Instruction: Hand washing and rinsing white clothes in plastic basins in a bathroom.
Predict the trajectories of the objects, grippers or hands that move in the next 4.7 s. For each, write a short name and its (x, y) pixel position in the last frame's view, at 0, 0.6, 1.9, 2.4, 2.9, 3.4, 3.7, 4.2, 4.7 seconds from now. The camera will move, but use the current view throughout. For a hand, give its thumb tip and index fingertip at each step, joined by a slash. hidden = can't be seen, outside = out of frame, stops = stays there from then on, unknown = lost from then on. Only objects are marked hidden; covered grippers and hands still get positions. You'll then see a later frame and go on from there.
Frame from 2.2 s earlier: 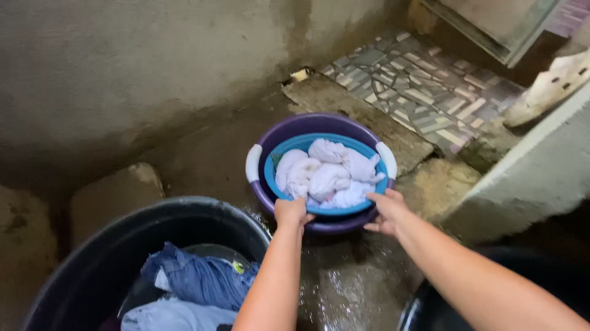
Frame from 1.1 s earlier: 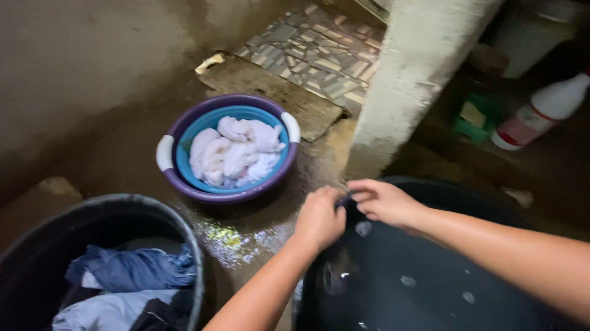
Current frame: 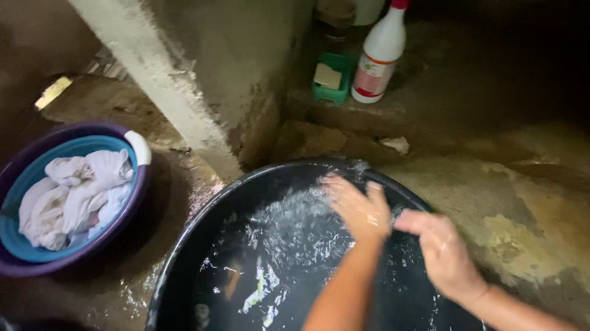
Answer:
wide black plastic wash basin: (309, 276) (309, 276) (309, 276) (348, 274) (396, 263) (438, 270) (434, 286) (472, 320) outside
left hand: (373, 182)/(331, 176) outside/(348, 330) outside outside (276, 315)/(268, 312) (343, 325)/(331, 324) outside outside outside
right hand: (421, 236)/(400, 227) (397, 256)/(364, 251) (405, 260)/(392, 252) (420, 202)/(405, 161) (469, 213)/(479, 191) (457, 312)/(447, 285) outside unknown

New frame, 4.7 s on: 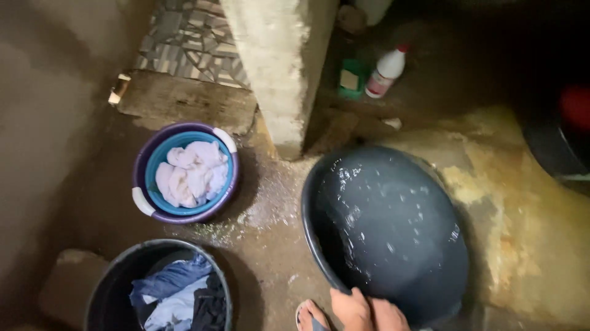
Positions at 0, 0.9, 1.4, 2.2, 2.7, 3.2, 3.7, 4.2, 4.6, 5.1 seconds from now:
wide black plastic wash basin: (385, 234) (282, 263) (286, 296) outside (434, 323) (476, 241) (446, 162) (421, 159) (434, 145) (446, 138)
left hand: (353, 288)/(341, 287) (301, 320)/outside outside outside (374, 315)/(364, 309) (432, 238)/(418, 228) (429, 199)/(398, 166) (408, 178)/(371, 154) (410, 169)/(375, 148) (401, 169)/(367, 158)
right hand: outside/(357, 323) (328, 329)/(314, 323) outside outside (425, 282)/(414, 270) (440, 208)/(448, 202) (393, 143)/(395, 136) (375, 126)/(367, 120) (389, 115)/(380, 110) (397, 112)/(385, 97)

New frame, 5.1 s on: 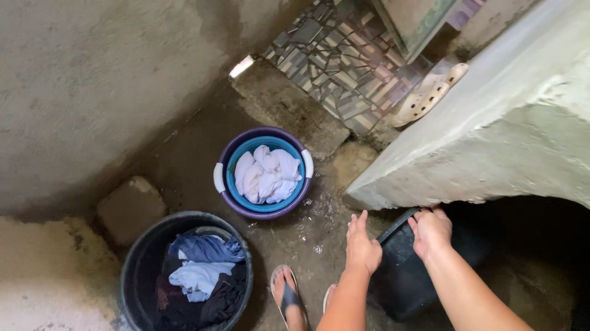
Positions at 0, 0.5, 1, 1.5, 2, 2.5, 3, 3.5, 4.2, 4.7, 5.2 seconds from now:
nested purple and blue basins with white clothes: (264, 173) (264, 173) (264, 173) (258, 135) (253, 147) (251, 145) (249, 140) (283, 202) outside outside outside
wide black plastic wash basin: (419, 262) (431, 225) (431, 225) hidden hidden hidden hidden hidden hidden hidden hidden
left hand: (371, 242)/(362, 210) (345, 211)/(333, 194) (300, 190)/(289, 180) (260, 187)/(244, 185) (236, 191)/(217, 192) (235, 191)/(225, 193) (242, 207)/(231, 208) (246, 233)/(232, 227) (254, 269)/(261, 269) unknown
right hand: (416, 212)/(422, 195) (354, 208)/(361, 197) (321, 178)/(332, 165) (320, 144)/(325, 131) (314, 142)/(321, 126) (312, 132)/(313, 123) (308, 104)/(317, 109) (344, 123)/(359, 125) (432, 145)/(435, 137) (434, 135)/(429, 130) (425, 135)/(443, 132)

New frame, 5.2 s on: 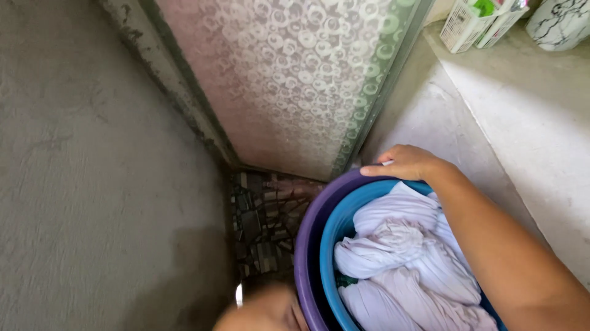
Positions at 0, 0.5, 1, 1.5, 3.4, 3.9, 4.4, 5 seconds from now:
nested purple and blue basins with white clothes: (410, 271) (403, 246) (407, 252) (399, 257) (351, 233) (321, 190) (307, 147) (296, 68)
plastic door with circle pattern: (295, 74) (295, 74) (326, 27) (301, 42) (94, 185) (94, 185) (94, 185) hidden
left hand: outside/(294, 303) (407, 89)/(415, 77) (427, 82)/(447, 58) (358, 131)/(367, 129) unknown
right hand: (367, 175)/(382, 167) (385, 186)/(397, 187) (380, 189)/(390, 183) (372, 182)/(387, 181) (297, 166)/(316, 158) (272, 139)/(292, 135) (267, 101)/(287, 106) (287, 45)/(286, 48)

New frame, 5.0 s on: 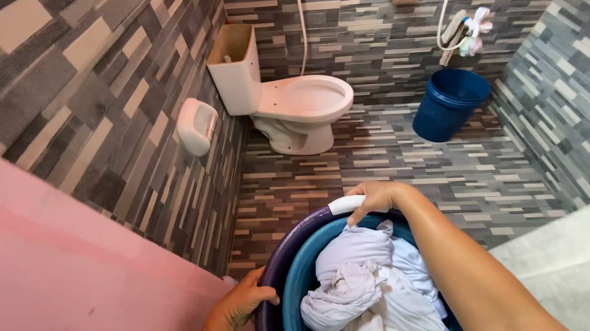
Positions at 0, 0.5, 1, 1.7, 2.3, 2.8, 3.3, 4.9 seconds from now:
nested purple and blue basins with white clothes: (369, 290) (360, 206) (336, 141) (375, 129) (436, 121) (459, 116) (457, 115) (473, 108)
left hand: (276, 296)/(290, 275) (285, 220)/(297, 209) (274, 154)/(290, 151) (394, 36)/(397, 35) (554, 50)/(563, 50) outside outside (388, 111)/(378, 124)
right hand: (353, 228)/(345, 215) (355, 166)/(361, 161) (344, 126)/(352, 130) (404, 92)/(409, 101) (469, 84)/(485, 92) (499, 82)/(508, 97) (503, 83)/(511, 98) (510, 62)/(512, 82)

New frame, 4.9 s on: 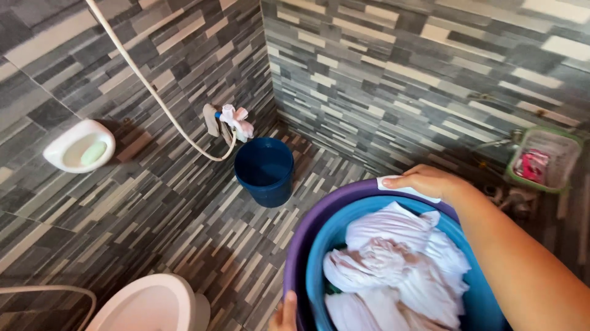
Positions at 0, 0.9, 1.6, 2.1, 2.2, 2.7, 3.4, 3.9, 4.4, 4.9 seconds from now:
nested purple and blue basins with white clothes: (395, 276) (316, 231) (299, 249) (287, 252) (287, 250) (290, 251) (290, 236) stops
blue plastic bucket: (265, 170) (265, 170) (265, 170) (265, 170) (265, 170) (265, 170) (295, 168) (302, 169) (317, 152) (317, 134)
left hand: (286, 292)/(284, 300) (249, 250)/(244, 260) (250, 286)/(245, 297) (243, 277)/(239, 288) (242, 272)/(238, 284) (241, 266)/(235, 272) (277, 179)/(257, 183) (287, 180)/(271, 178) (302, 157)/(283, 163) (315, 149)/(302, 147)
right hand: (386, 183)/(394, 187) (324, 175)/(332, 182) (299, 202)/(309, 206) (285, 213)/(289, 217) (284, 212)/(287, 216) (285, 214)/(285, 206) (297, 189)/(301, 178) (307, 186)/(319, 175) (322, 176)/(313, 162) (321, 148)/(318, 139)

